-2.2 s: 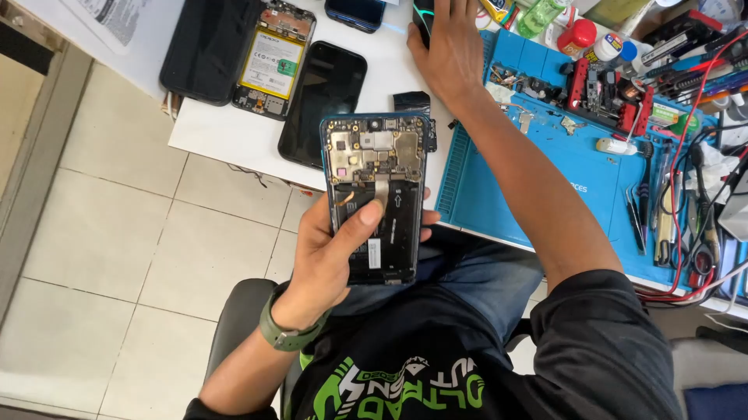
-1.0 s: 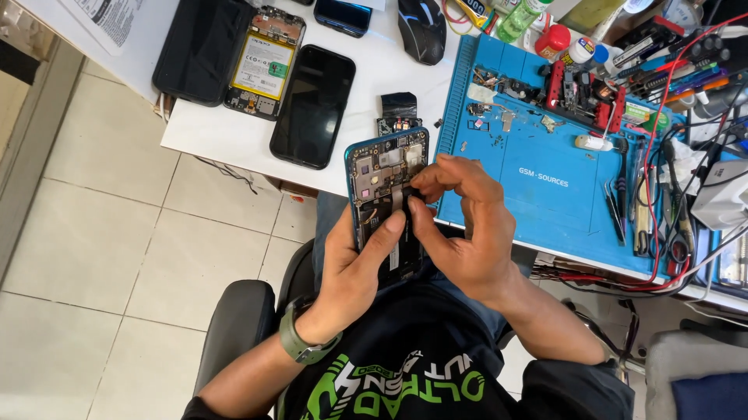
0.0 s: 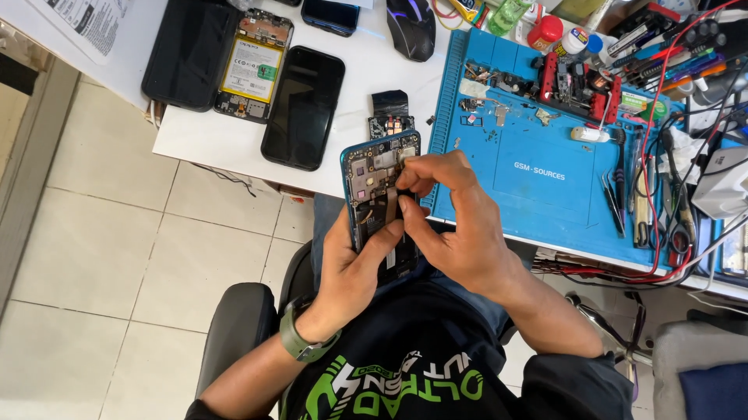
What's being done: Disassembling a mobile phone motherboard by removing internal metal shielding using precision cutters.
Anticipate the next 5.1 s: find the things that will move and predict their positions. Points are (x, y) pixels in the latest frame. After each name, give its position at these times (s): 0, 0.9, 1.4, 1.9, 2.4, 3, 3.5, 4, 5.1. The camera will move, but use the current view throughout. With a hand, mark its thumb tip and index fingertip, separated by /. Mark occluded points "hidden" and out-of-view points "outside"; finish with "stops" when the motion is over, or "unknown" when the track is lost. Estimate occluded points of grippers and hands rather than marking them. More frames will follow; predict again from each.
opened blue phone chassis: (381, 208) (385, 213) (385, 213) (399, 209) (451, 211) (463, 239) (477, 241) (522, 239) (534, 225)
motherboard with pink thermal pad: (380, 169) (383, 170) (386, 176) (403, 181) (469, 190) (487, 207) (525, 205) (588, 175) (604, 183)
left hand: (396, 225)/(399, 196) (400, 230)/(401, 188) (404, 229)/(406, 189) (410, 226)/(413, 185) (462, 232)/(473, 196) (477, 250)/(478, 217) (492, 253)/(491, 219) (540, 238)/(538, 224) (557, 231)/(549, 207)
right hand: (405, 203)/(410, 169) (394, 213)/(394, 179) (403, 210)/(402, 178) (427, 200)/(435, 172) (477, 204)/(497, 183) (477, 235)/(491, 189) (509, 228)/(558, 206) (564, 192)/(614, 187) (594, 185)/(643, 175)

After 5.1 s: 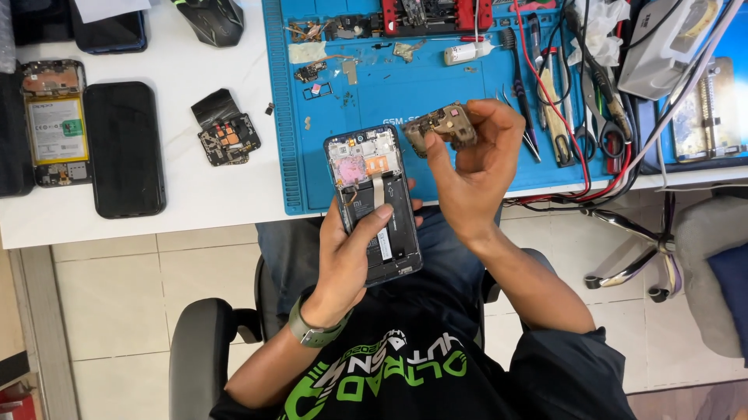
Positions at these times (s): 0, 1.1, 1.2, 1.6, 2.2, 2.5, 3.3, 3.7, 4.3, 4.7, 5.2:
opened blue phone chassis: (374, 204) (408, 171) stops
motherboard with pink thermal pad: (441, 128) (459, 119) (460, 118) (460, 115) (454, 117) (426, 132) (408, 246) (426, 288) (425, 286) (426, 294) (417, 267)
left hand: (389, 208)/(389, 177) (391, 150)/(361, 128) (363, 117)/(323, 100) (356, 84)/(315, 80) (340, 89)/(339, 98) (370, 113)/(367, 88) (399, 268)/(345, 212) (422, 321)/(358, 265) (430, 335)/(357, 270) (422, 361)/(363, 263) (379, 279)/(354, 255)
right hand: (432, 133)/(478, 104) (470, 121)/(482, 85) (465, 117)/(482, 86) (467, 115)/(482, 87) (461, 117)/(479, 91) (436, 130)/(451, 93) (465, 253)/(457, 256) (483, 278)/(466, 288) (484, 269)/(467, 276) (490, 283)/(471, 289) (438, 271)/(438, 243)

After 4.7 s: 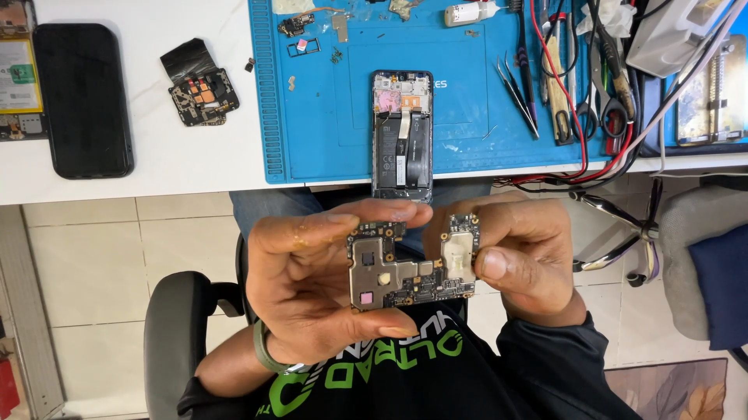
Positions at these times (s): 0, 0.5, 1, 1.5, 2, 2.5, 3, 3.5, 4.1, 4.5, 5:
motherboard with pink thermal pad: (411, 266) (398, 238) (386, 234) (385, 238) (365, 239) (295, 236) (275, 235) (273, 254) (259, 235) (339, 180) (394, 137)
black cleaning brush: (522, 56) (522, 56) (522, 56) (522, 56) (522, 56) (521, 38) (412, 205) (380, 226) (555, 69) (500, 106) (500, 106)
left hand: (403, 337)/(342, 227) (360, 246)/(333, 219) (374, 244)/(323, 252) (376, 244)/(321, 262) (385, 292)/(359, 187) (281, 296)/(291, 175) (289, 288)/(295, 179) (274, 306)/(282, 207) (249, 295)/(259, 187) (360, 176)/(345, 155) (368, 191)/(344, 169)
right hand: (483, 256)/(461, 262) (426, 242)/(428, 212) (437, 252)/(436, 236) (440, 247)/(432, 236) (411, 214)/(418, 221) (525, 57)/(539, 48) (459, 187)/(451, 168) (431, 197)/(415, 185) (565, 85)/(573, 59) (383, 209)/(385, 176) (413, 135)/(432, 137)

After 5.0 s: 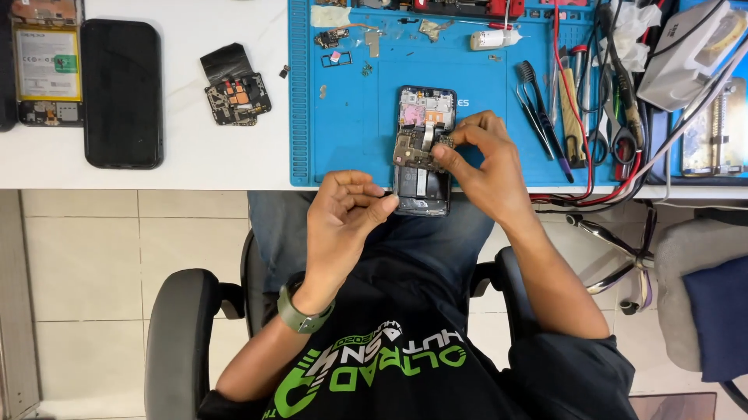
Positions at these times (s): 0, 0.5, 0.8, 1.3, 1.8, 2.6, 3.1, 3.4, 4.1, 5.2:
opened blue phone chassis: (424, 150) (424, 150) (424, 150) (415, 154) (418, 148) (418, 148) (418, 148) (418, 148) (425, 161) (408, 98)
motherboard with pink thermal pad: (423, 148) (405, 111) stops
motherboard with white label: hidden hidden hidden hidden (226, 92) (441, 85) (413, 157) (411, 146) stops
black motherboard cover with flap: (235, 86) (235, 86) (233, 87) (230, 86) (171, 67) (223, 88) stops
left hand: (391, 199)/(366, 177) (314, 160)/(294, 145) (244, 127)/(212, 53) (230, 125)/(198, 59) (178, 93)/(127, 37) (235, 120)/(209, 70) (379, 182)/(368, 149) (411, 195)/(391, 149) (412, 195)/(403, 151) (356, 195)/(356, 155)
right hand: (435, 148)/(452, 152) (458, 131)/(467, 123) (442, 151)/(452, 122) (418, 207)/(440, 130) (300, 167)/(285, 114) (436, 72)/(430, 56) (412, 162)/(401, 129) (430, 207)/(475, 132) (419, 205)/(452, 141) (509, 165)/(476, 158)

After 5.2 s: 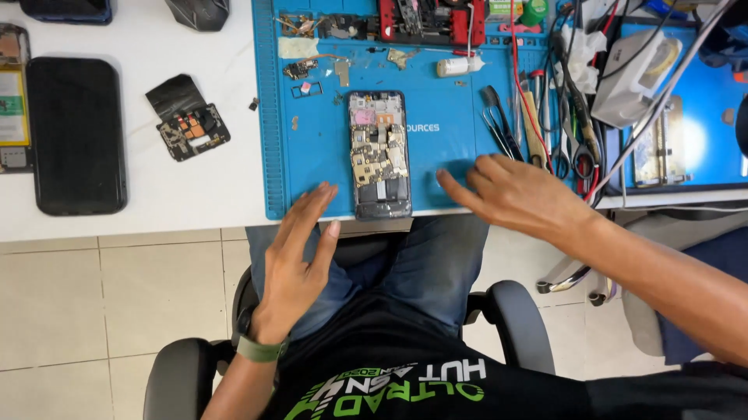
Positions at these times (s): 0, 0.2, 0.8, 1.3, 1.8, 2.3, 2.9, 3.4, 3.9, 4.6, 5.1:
motherboard with white label: (379, 163) (379, 163) (379, 163) (380, 170) (378, 185) (362, 191) (364, 189) (368, 185) (378, 205) (342, 177) (367, 202)
yellow utility knife: (534, 131) (534, 131) (534, 131) (534, 131) (534, 131) (534, 131) (534, 131) (534, 131) (534, 131) (543, 124) (549, 119)
left hand: (334, 227)/(331, 189) (325, 218)/(325, 190) (372, 176)/(346, 139) (367, 176)/(368, 150) (369, 234)/(313, 125) (388, 209)/(345, 141) (386, 200)/(351, 142) (385, 194)/(350, 138) (415, 220)/(360, 158) (386, 197)/(357, 126) (404, 228)/(381, 157)
right hand: (480, 185)/(448, 180) (473, 185)/(444, 183) (440, 104)/(429, 98) (421, 155)/(410, 135) (412, 199)/(412, 151) (422, 202)/(412, 180) (417, 198)/(414, 183) (418, 203)/(415, 183) (418, 202)/(417, 185) (535, 103)/(535, 86) (549, 114)/(557, 108)

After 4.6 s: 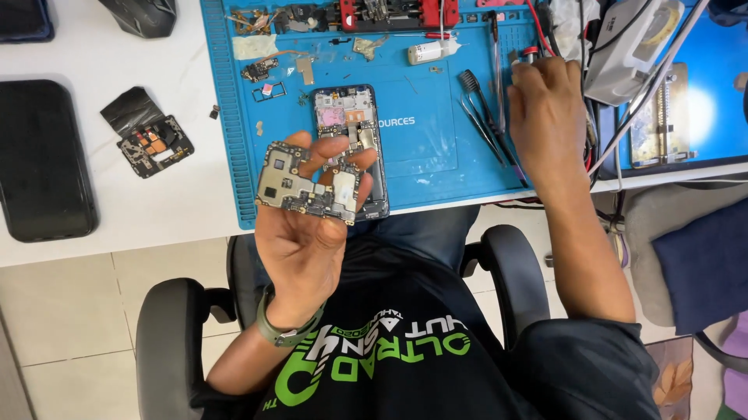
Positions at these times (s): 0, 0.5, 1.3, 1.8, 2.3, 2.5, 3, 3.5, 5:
motherboard with white label: (309, 187) (323, 219) (351, 188) (530, 216) (483, 156) (456, 152) (504, 146) (455, 174) (365, 215)
black cleaning brush: (491, 123) (491, 123) (491, 123) (491, 123) (491, 123) (491, 123) (524, 58) hidden hidden
yellow utility knife: (522, 107) (534, 103) (547, 85) (593, 122) (688, 75) (534, 113) (538, 101) (567, 133) (537, 239)
left hand: (333, 224)/(305, 143) (347, 261)/(325, 181) (389, 213)/(347, 157) (537, 263)/(541, 189) (502, 183)/(479, 134) (478, 176)/(454, 139) (522, 173)/(499, 135) (477, 207)/(461, 150) (399, 239)/(363, 184)
right hand: (518, 87)/(518, 68) (535, 98)/(542, 91) (535, 48)/(555, 43) (628, 67)/(613, 78) (695, 55)/(719, 42) (501, 136)/(528, 102) (531, 98)/(550, 99) (569, 148)/(548, 125) (430, 226)/(428, 216)

